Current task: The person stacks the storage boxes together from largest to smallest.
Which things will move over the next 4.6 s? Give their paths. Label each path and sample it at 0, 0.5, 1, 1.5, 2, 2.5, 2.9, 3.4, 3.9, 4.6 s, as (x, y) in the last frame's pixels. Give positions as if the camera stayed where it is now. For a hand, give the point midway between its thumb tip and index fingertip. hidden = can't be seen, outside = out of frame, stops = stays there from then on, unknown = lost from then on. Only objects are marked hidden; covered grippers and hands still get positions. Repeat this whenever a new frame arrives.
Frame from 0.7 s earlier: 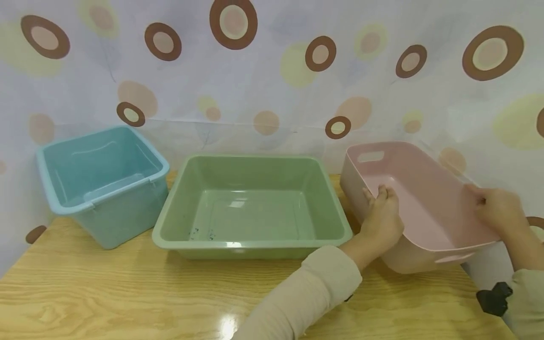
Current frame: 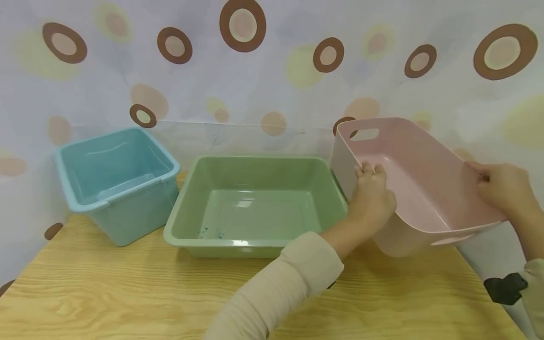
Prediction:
pink storage basket with handle cutouts: (411, 183) (389, 179) (364, 178) (339, 176) (322, 170) (323, 174) (311, 184) (301, 195) (296, 199) (293, 198)
left hand: (383, 176) (363, 172) (343, 177) (321, 178) (301, 170) (267, 136) (246, 125) (245, 134) (241, 139) (234, 136)
right hand: (474, 170) (448, 161) (416, 154) (390, 148) (373, 142) (368, 141) (355, 142) (343, 145) (339, 146) (334, 147)

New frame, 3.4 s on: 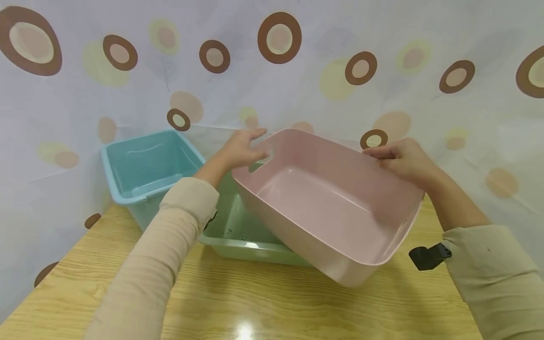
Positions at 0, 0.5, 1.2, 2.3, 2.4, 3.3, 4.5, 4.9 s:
pink storage basket with handle cutouts: (327, 204) (322, 208) (319, 206) (317, 206) (316, 206) (313, 208) (297, 189) (294, 194)
left hand: (275, 141) (270, 145) (264, 143) (258, 149) (258, 150) (252, 157) (238, 151) (235, 155)
right hand: (373, 157) (369, 158) (363, 158) (393, 160) (394, 169) (393, 187) (370, 162) (366, 167)

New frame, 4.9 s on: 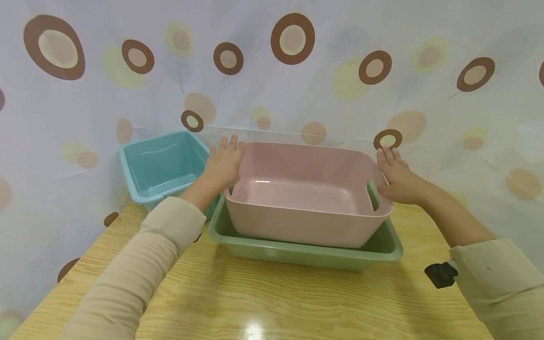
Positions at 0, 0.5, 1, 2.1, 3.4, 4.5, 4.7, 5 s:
pink storage basket with handle cutouts: (307, 195) (304, 196) (303, 198) (301, 202) (301, 208) stops
left hand: (248, 156) (245, 157) (245, 159) (246, 171) (248, 181) (250, 184) stops
right hand: (380, 167) (378, 169) (376, 173) (370, 185) (366, 194) (362, 196) unknown

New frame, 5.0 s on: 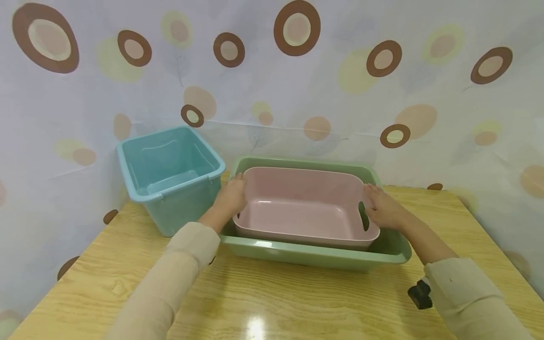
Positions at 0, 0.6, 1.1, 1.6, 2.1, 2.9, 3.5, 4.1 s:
left hand: (252, 183) (250, 181) (224, 184) (192, 180) (166, 180) (141, 179) (151, 192) (150, 191)
right hand: (367, 194) (361, 193) (346, 196) (333, 200) (316, 199) (286, 186) (262, 185) (251, 182)

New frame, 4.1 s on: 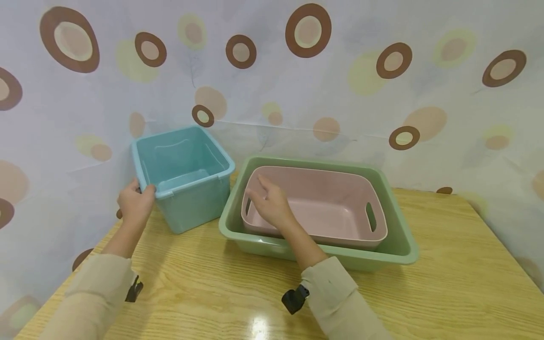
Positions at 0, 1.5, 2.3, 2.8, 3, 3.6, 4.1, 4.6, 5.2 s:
left hand: (162, 187) (156, 189) (161, 188) (161, 185) (161, 184) (151, 178) (159, 181) (159, 182) (161, 186)
right hand: (260, 181) (239, 176) (239, 174) (239, 173) (237, 179) (216, 190) (217, 187) (221, 185) (224, 183)

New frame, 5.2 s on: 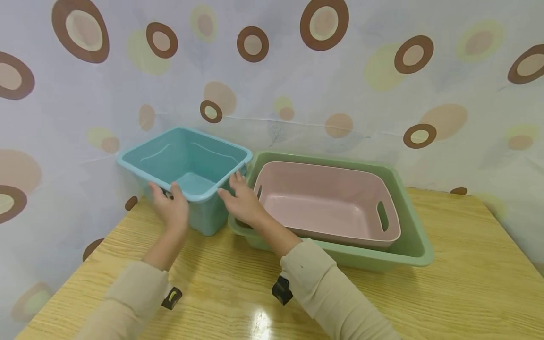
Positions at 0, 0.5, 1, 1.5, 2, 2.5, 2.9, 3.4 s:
blue plastic storage box: (187, 178) (185, 180) (183, 180) (180, 182) stops
left hand: (171, 181) (177, 185) (181, 186) (183, 189) (186, 190) (188, 191) (184, 193) (158, 171)

